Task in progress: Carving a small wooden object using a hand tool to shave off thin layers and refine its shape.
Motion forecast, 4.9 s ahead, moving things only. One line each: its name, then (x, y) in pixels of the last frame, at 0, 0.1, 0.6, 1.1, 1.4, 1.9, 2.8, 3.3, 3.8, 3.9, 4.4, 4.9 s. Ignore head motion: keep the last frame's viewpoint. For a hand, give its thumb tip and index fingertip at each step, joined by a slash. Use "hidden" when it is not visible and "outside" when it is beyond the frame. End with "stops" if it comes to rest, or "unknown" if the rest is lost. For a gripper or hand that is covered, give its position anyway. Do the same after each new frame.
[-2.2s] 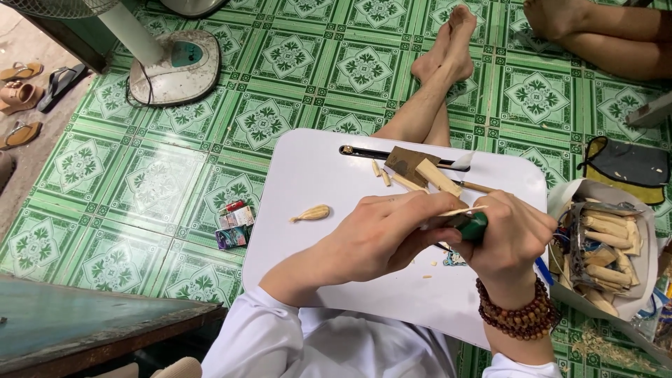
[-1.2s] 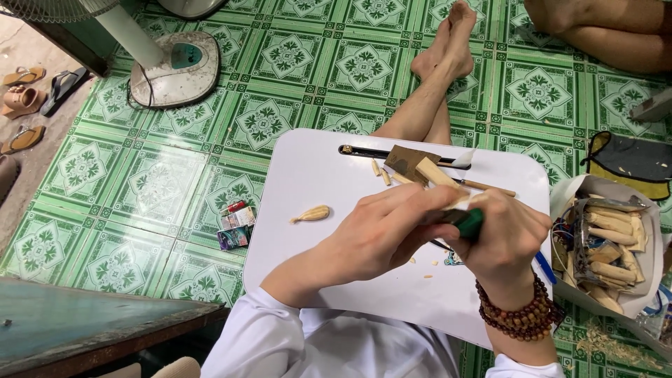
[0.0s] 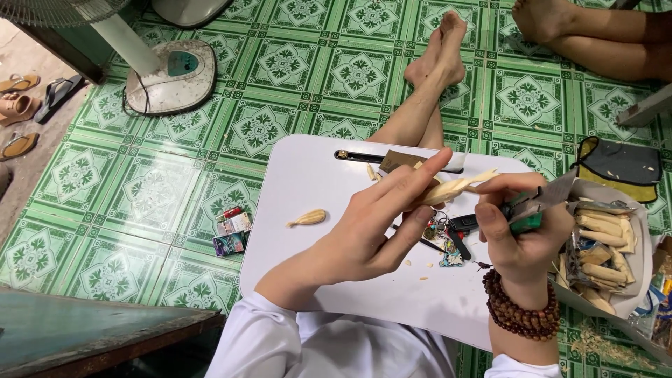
green-handled utility knife: (528, 214) (527, 218) (524, 223) (472, 222) (465, 223) (466, 217) (455, 223) stops
slender pale wood carving with a forked tip: (452, 188) (451, 189) (452, 188) (445, 197) (441, 200) (440, 211) (440, 203) (443, 207) (440, 198) (441, 199) stops
left hand: (428, 208)/(444, 153) (428, 207)/(448, 157) (432, 205)/(457, 169) (427, 210)/(440, 182) (424, 207)/(440, 181) (430, 214)/(439, 190) (440, 223)/(448, 192) (444, 227)/(456, 189) (442, 219)/(449, 184) (446, 223)/(454, 183) (440, 224)/(442, 193) (448, 221)/(453, 189)
right hand: (484, 204)/(483, 188) (482, 210)/(482, 190) (474, 215)/(479, 188) (445, 234)/(462, 196) (437, 227)/(456, 201) (434, 221)/(447, 180) (424, 223)/(465, 209) (427, 230)/(460, 210) (428, 216)/(464, 205) (426, 222)/(461, 207) (439, 230)/(466, 210) (430, 221)/(458, 209)

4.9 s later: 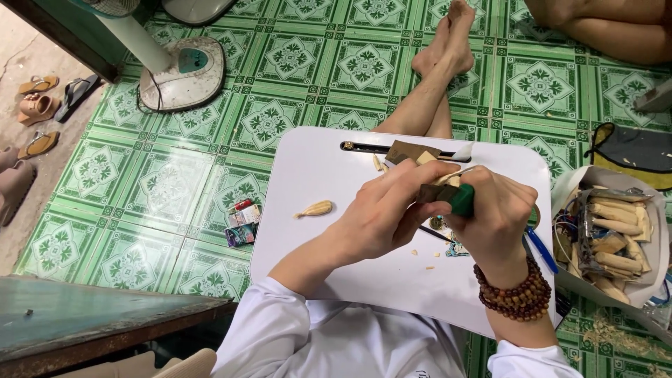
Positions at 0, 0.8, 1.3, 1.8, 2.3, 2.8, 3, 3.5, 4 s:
green-handled utility knife: (458, 198) (494, 195) (494, 191) (458, 206) (460, 207) (456, 204) (458, 203) (463, 210) (458, 212)
slender pale wood carving with a forked tip: (445, 178) (436, 169) (423, 172) (437, 183) (443, 186) (440, 184) (443, 185) (428, 193) (436, 192)
left hand: (449, 198)/(454, 164) (424, 186)/(437, 156) (415, 187)/(433, 157) (433, 216)/(450, 169) (437, 211)/(447, 174) (432, 205)/(442, 175) (438, 203)/(445, 176) (443, 220)/(433, 187) (449, 240)/(432, 191)
right hand: (433, 201)/(462, 190) (462, 180)/(487, 187) (485, 215)/(491, 177) (449, 227)/(466, 191) (444, 225)/(470, 193) (440, 221)/(461, 190) (436, 223)/(460, 194) (433, 231)/(467, 200) (448, 188)/(472, 207)

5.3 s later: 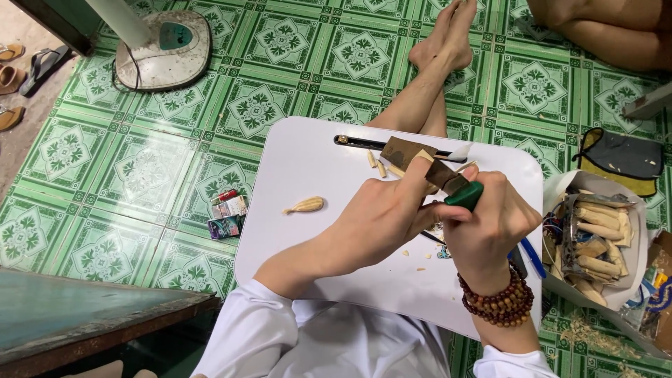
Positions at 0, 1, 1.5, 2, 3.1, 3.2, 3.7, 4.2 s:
green-handled utility knife: (460, 192) (466, 230) (466, 224) (466, 219) (458, 212) (458, 210) (457, 213) (465, 207)
slender pale wood carving with a forked tip: (439, 186) (451, 214) (458, 204) (459, 202) (446, 195) (446, 194) (441, 193) (447, 192)
left hand: (462, 220)/(436, 176) (467, 261)/(436, 207) (461, 252)/(437, 203) (458, 234)/(436, 208) (452, 229)/(432, 199) (455, 229)/(433, 199) (454, 233)/(430, 198) (460, 243)/(433, 188)
right hand: (463, 187)/(472, 187) (452, 252)/(468, 212) (449, 249)/(476, 223) (443, 244)/(470, 212) (438, 229)/(465, 203) (439, 227)/(464, 203) (438, 238)/(459, 206) (447, 233)/(465, 197)

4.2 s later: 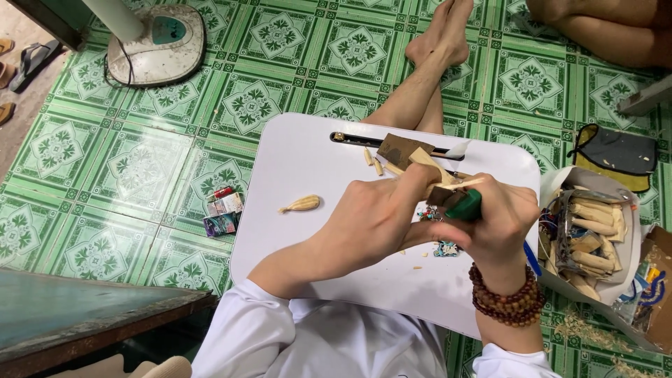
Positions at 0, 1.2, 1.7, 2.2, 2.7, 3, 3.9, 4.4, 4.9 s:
green-handled utility knife: (461, 203) (465, 217) (466, 219) (469, 211) (466, 216) (473, 212) (530, 206) (526, 209) (487, 208)
slender pale wood carving with a forked tip: (443, 187) (446, 189) (453, 202) (452, 198) (460, 202) (458, 204) (444, 185) (441, 185) (437, 184)
left hand: (456, 238)/(430, 183) (425, 207)/(444, 182) (450, 229)/(448, 200) (451, 209)/(450, 193) (457, 222)/(459, 187) (458, 214)/(461, 191) (439, 202)/(448, 173) (440, 202)/(444, 172) (427, 198)/(453, 173)
right hand: (444, 229)/(461, 193) (444, 211)/(465, 210) (443, 233)/(470, 212) (436, 215)/(467, 208) (443, 234)/(464, 217) (450, 224)/(466, 205) (500, 187)/(504, 211) (496, 190)/(501, 215) (460, 198)/(475, 205)

